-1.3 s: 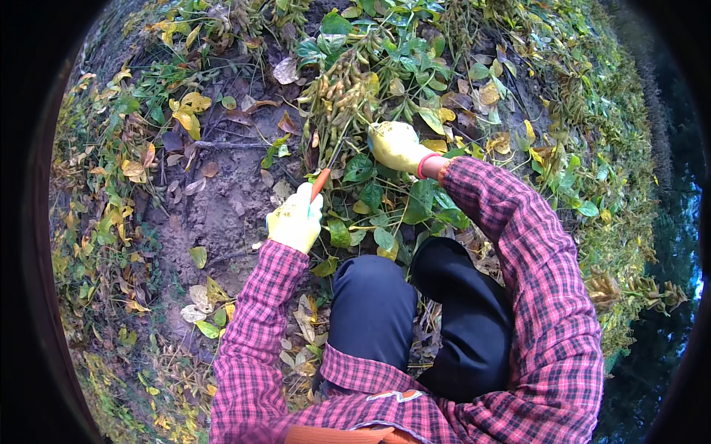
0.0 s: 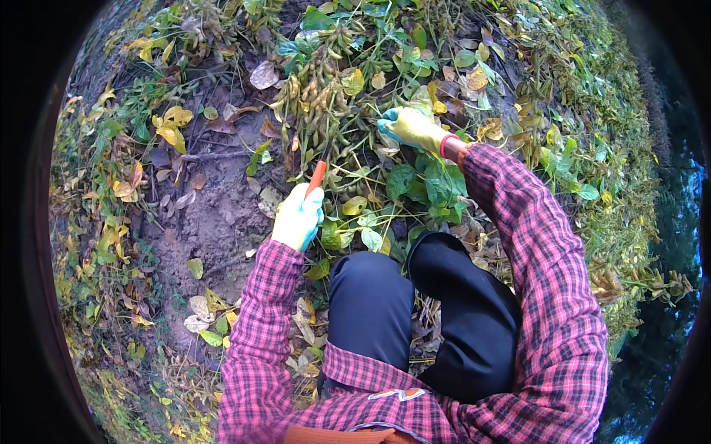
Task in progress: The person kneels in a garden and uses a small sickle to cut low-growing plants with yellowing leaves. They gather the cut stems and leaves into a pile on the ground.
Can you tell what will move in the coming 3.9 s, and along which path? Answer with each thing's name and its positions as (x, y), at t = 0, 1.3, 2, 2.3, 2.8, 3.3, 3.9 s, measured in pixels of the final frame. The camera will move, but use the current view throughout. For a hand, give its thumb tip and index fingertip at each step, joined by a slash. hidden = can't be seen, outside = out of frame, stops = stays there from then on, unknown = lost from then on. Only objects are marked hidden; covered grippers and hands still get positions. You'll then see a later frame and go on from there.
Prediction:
sickle with orange handle: (322, 163) (334, 168) (299, 198) (344, 186) (362, 174) (358, 132) (379, 102)
left hand: (320, 191)/(320, 197) (330, 201)/(323, 196) (301, 231)/(306, 233) (339, 223)/(340, 218) (355, 201)/(357, 204) (361, 162)/(365, 165) (388, 122)/(391, 129)
right hand: (380, 125)/(388, 127) (384, 142)/(400, 125) (450, 96)/(456, 92) (444, 117)/(448, 112) (467, 99)/(471, 101) (448, 145)/(450, 139) (431, 111)/(429, 81)

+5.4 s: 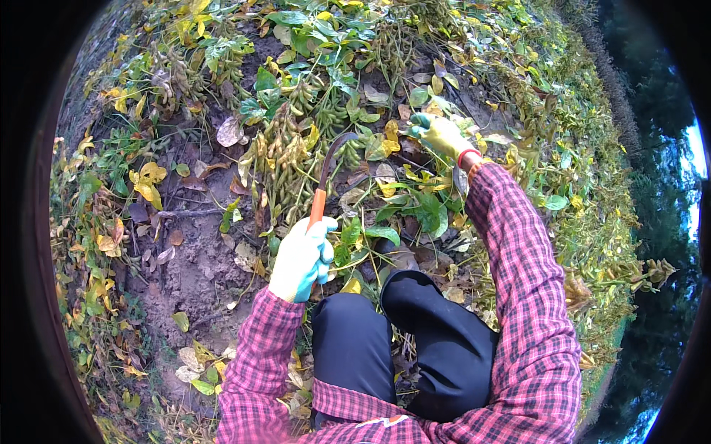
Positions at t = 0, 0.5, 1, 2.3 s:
sickle with orange handle: (321, 189) (383, 83) (295, 133) (172, 435)
soybean stalks with yellowish pods: (280, 150) (280, 150) (280, 150) (152, 284)
left hand: (320, 220)/(332, 224) (382, 106)/(388, 114) (291, 170)/(303, 172) (202, 434)/(190, 410)
right hand: (413, 126)/(417, 118) (407, 96)/(424, 75) (433, 110)/(434, 102) (198, 348)/(180, 293)

